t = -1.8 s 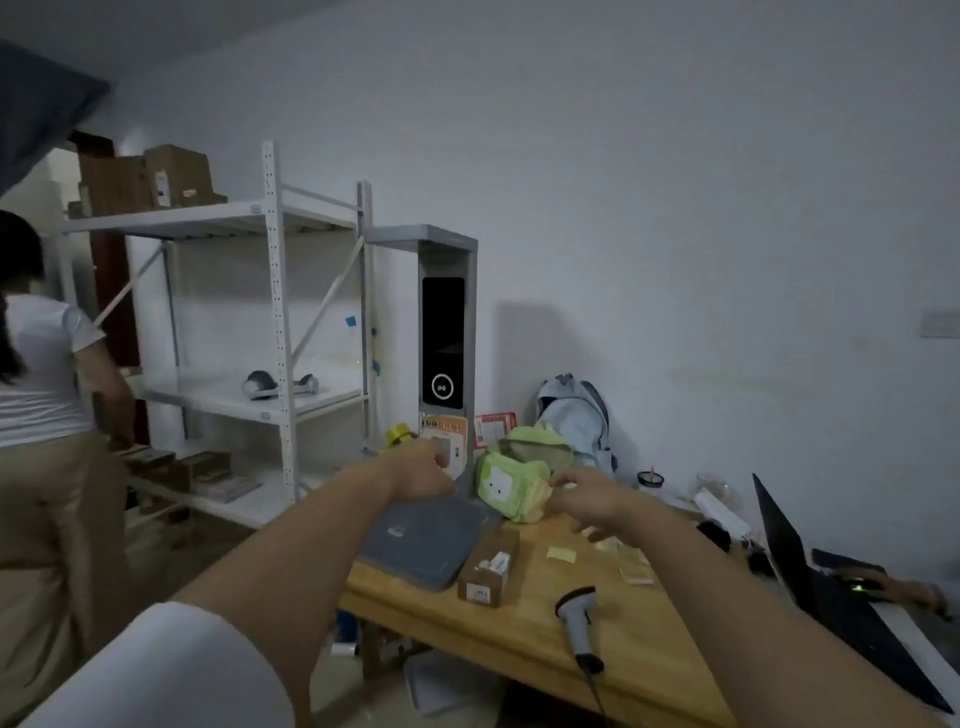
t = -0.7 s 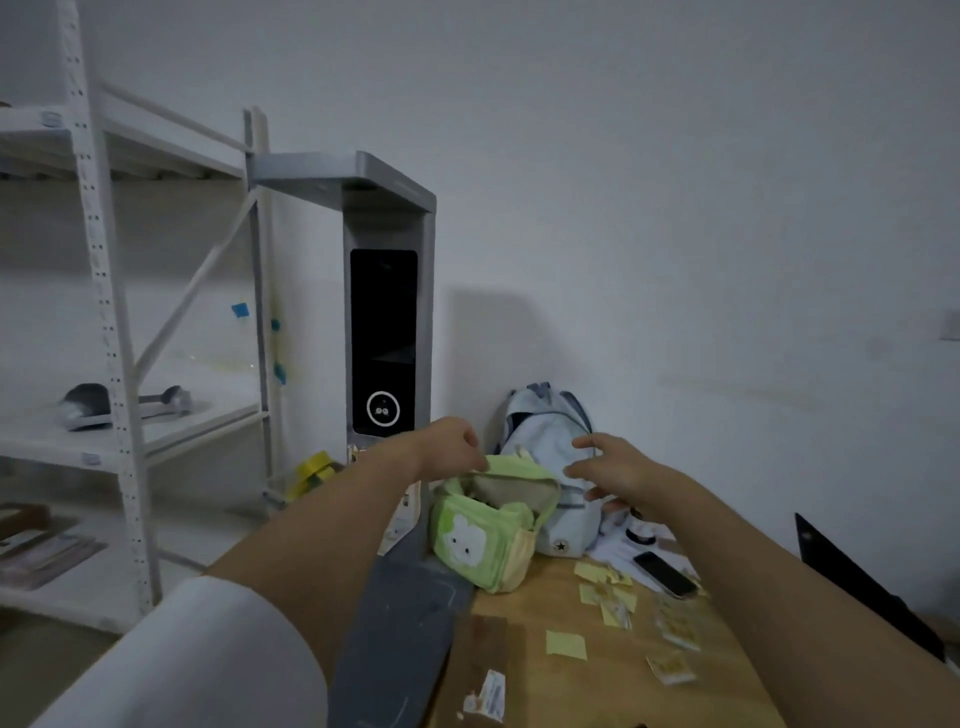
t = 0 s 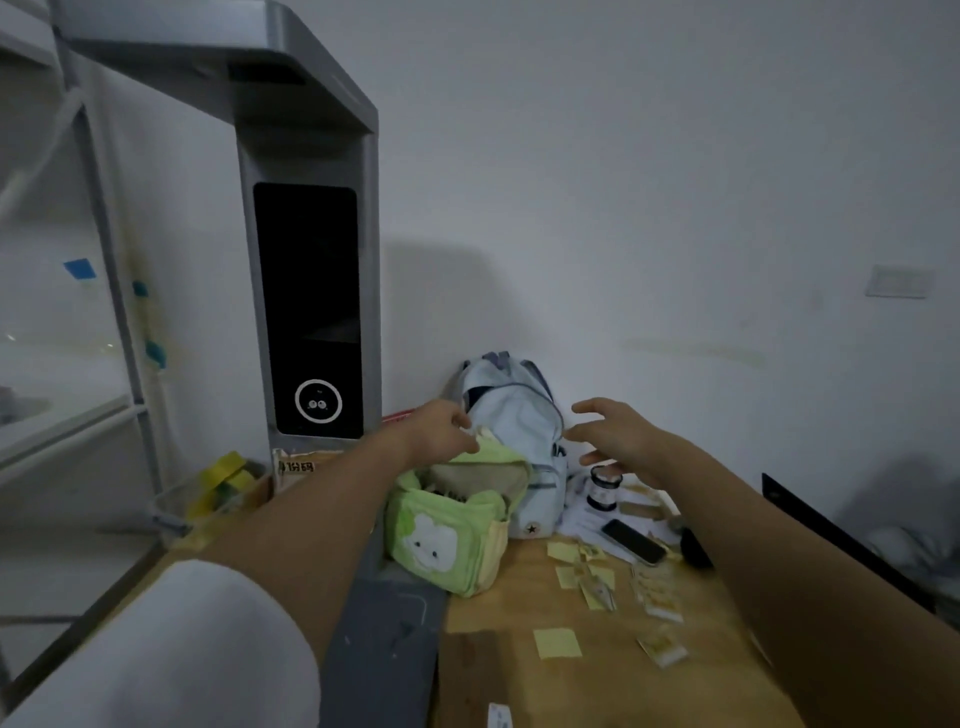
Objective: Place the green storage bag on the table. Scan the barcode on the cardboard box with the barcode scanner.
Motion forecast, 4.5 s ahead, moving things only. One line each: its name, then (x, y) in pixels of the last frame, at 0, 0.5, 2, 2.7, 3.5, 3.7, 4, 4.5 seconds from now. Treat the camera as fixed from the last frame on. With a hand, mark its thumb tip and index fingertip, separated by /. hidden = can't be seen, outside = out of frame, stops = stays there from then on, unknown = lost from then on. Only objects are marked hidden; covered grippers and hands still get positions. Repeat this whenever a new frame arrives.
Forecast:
long brown cardboard box: (473, 691) (473, 691) (473, 691) outside (559, 707) stops
handheld barcode scanner: outside outside outside outside (644, 691) (643, 692) (636, 677) (637, 642)
left hand: (480, 447)/(467, 427) (503, 442)/(492, 427) (467, 682)/(468, 677) outside/(510, 702) (558, 706)/(535, 682) (556, 707)/(535, 686) (559, 706)/(534, 686) (536, 691)/(533, 687)
right hand: (566, 431)/(571, 411) (579, 423)/(582, 411) outside (631, 727)/outside (625, 695)/(626, 697) (627, 700)/(628, 699) (620, 684)/(624, 688) (628, 656)/(628, 653)

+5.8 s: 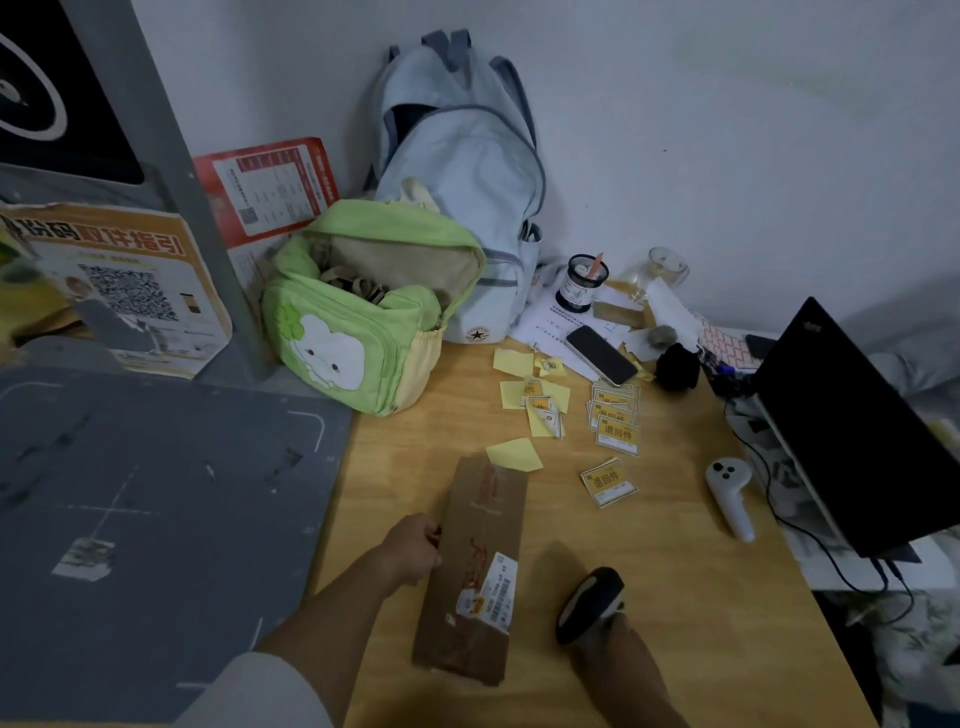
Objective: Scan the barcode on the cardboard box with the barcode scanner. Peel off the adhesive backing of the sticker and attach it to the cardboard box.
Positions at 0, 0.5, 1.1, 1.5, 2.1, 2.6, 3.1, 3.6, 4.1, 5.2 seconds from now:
yellow and white printed sticker: (607, 482) (607, 482) (607, 482) (604, 481) (579, 458) (573, 283) (568, 166) (578, 146) (601, 122) (541, 147)
left hand: (438, 559)/(445, 540) (481, 476)/(486, 468) (480, 465)/(481, 461) (476, 459)/(476, 455) (482, 437)/(490, 438) (541, 286)/(540, 297) (514, 158)/(530, 162) (509, 136)/(524, 142) (547, 146)/(553, 140) (487, 123)/(496, 136)
right hand: (593, 611)/(625, 606) (654, 560)/(651, 554) (607, 488)/(621, 490) (590, 491)/(624, 479) (595, 468)/(593, 464) (596, 296)/(594, 295) (620, 210)/(595, 199) (632, 188)/(610, 192) (651, 159)/(632, 172) (678, 183)/(695, 194)

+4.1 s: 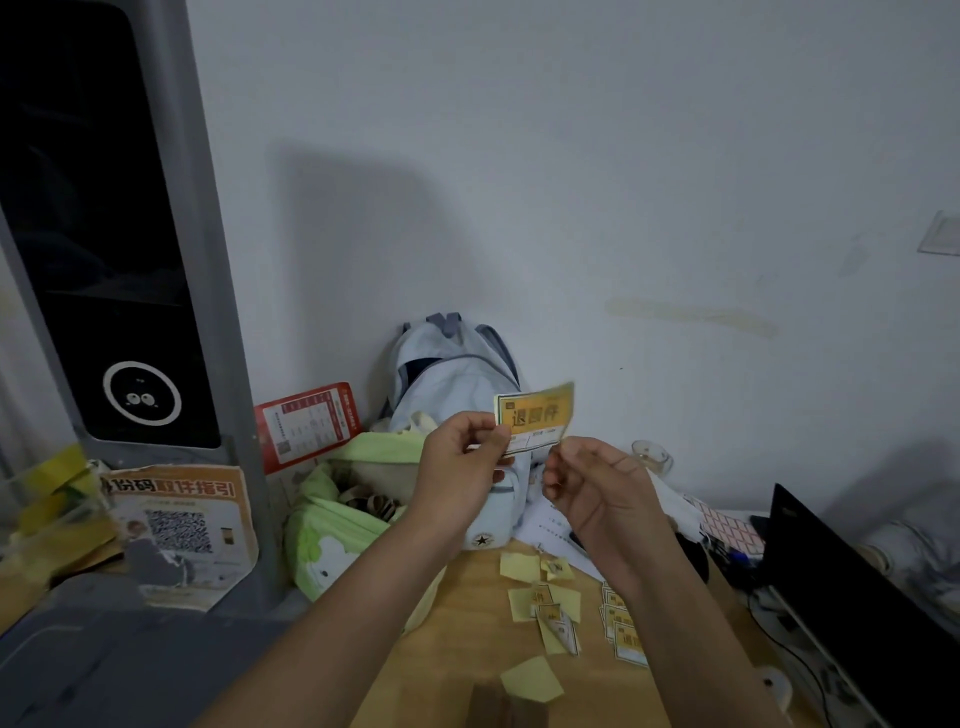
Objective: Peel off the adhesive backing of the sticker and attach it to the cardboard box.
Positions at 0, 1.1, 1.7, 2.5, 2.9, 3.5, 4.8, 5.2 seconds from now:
yellow and white printed sticker: (534, 417) (501, 428) (491, 432) (487, 485) (487, 463) (517, 506) (506, 685) outside
yellow sticker backing paper: hidden (563, 434) (586, 473) (546, 613) (530, 669) stops
left hand: (507, 423)/(509, 420) (465, 416)/(471, 425) (451, 428)/(458, 434) (461, 498)/(472, 502) (489, 496)/(491, 489) (512, 502)/(480, 477) (475, 669)/(478, 668) outside
right hand: (561, 448)/(554, 452) (596, 441)/(601, 457) (618, 496)/(609, 495) (530, 608)/(526, 605) (504, 488)/(506, 486) (533, 529)/(540, 539) (530, 695)/(537, 683) outside

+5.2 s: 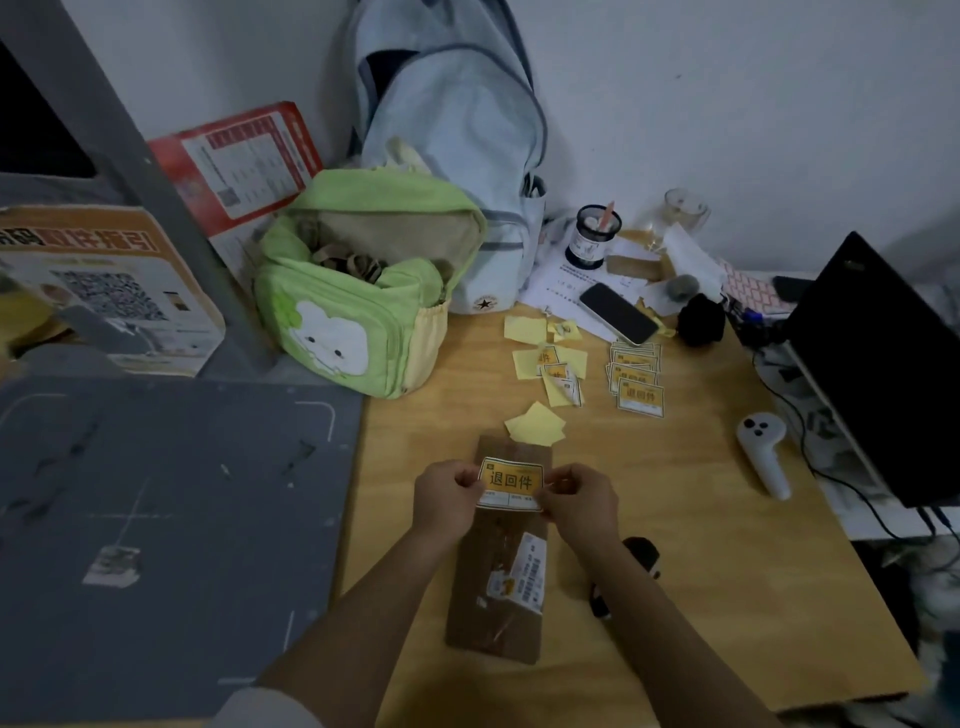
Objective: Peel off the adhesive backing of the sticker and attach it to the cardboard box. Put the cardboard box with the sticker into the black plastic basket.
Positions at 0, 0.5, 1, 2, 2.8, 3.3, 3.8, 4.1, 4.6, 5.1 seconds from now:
long brown cardboard box: (502, 548) (502, 548) (500, 537) (533, 385) outside hidden hidden hidden hidden hidden
yellow and white printed sticker: (510, 485) (509, 506) (506, 508) (523, 349) outside outside hidden hidden hidden hidden
left hand: (481, 483)/(484, 470) (484, 500)/(472, 489) (498, 510)/(468, 483) (512, 348)/(505, 352) outside outside unknown
right hand: (534, 496)/(540, 486) (535, 512)/(545, 506) (534, 515)/(541, 517) (546, 362)/(555, 361) outside outside unknown

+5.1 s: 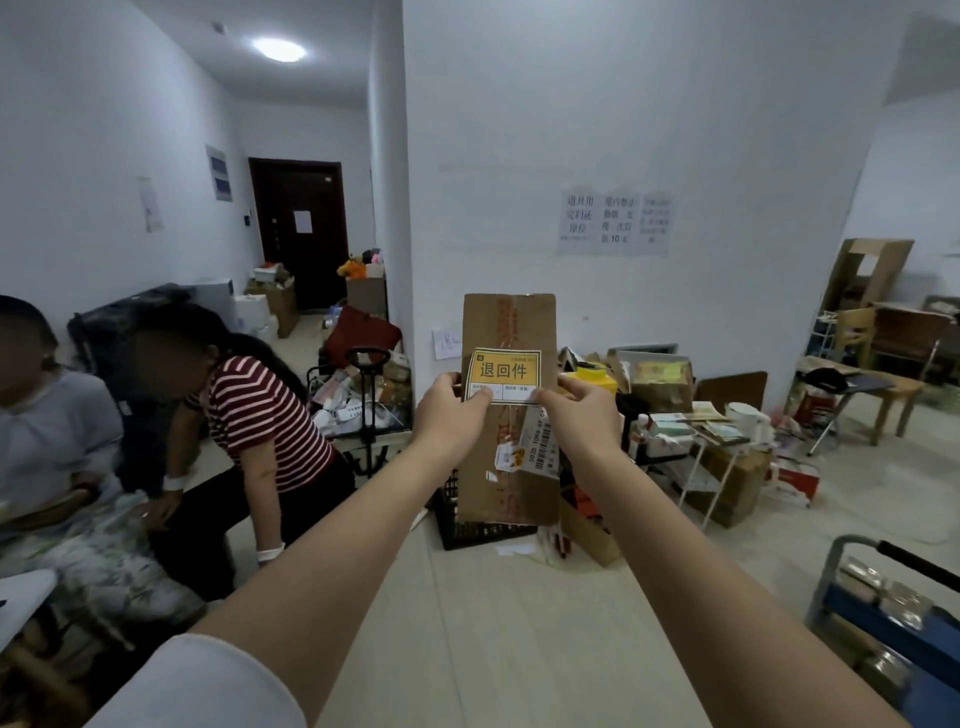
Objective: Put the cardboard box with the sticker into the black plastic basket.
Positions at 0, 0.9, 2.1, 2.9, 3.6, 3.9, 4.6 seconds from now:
long brown cardboard box: (509, 411) (478, 325) (471, 295) (460, 329) (467, 412) (466, 435) (463, 475)
yellow and white printed sticker: (504, 374) (476, 308) (470, 286) (458, 323) (467, 409) (464, 433) (461, 473)
left hand: (487, 381)/(474, 375) (467, 310)/(455, 308) (466, 287)/(460, 286) (457, 325)/(456, 324) (467, 407)/(458, 411) (466, 433)/(458, 436) (464, 476)/(460, 479)
right hand: (534, 385)/(549, 368) (490, 309)/(490, 310) (480, 281)/(481, 288) (468, 320)/(464, 326) (477, 409)/(475, 412) (475, 437)/(472, 434) (466, 478)/(464, 473)

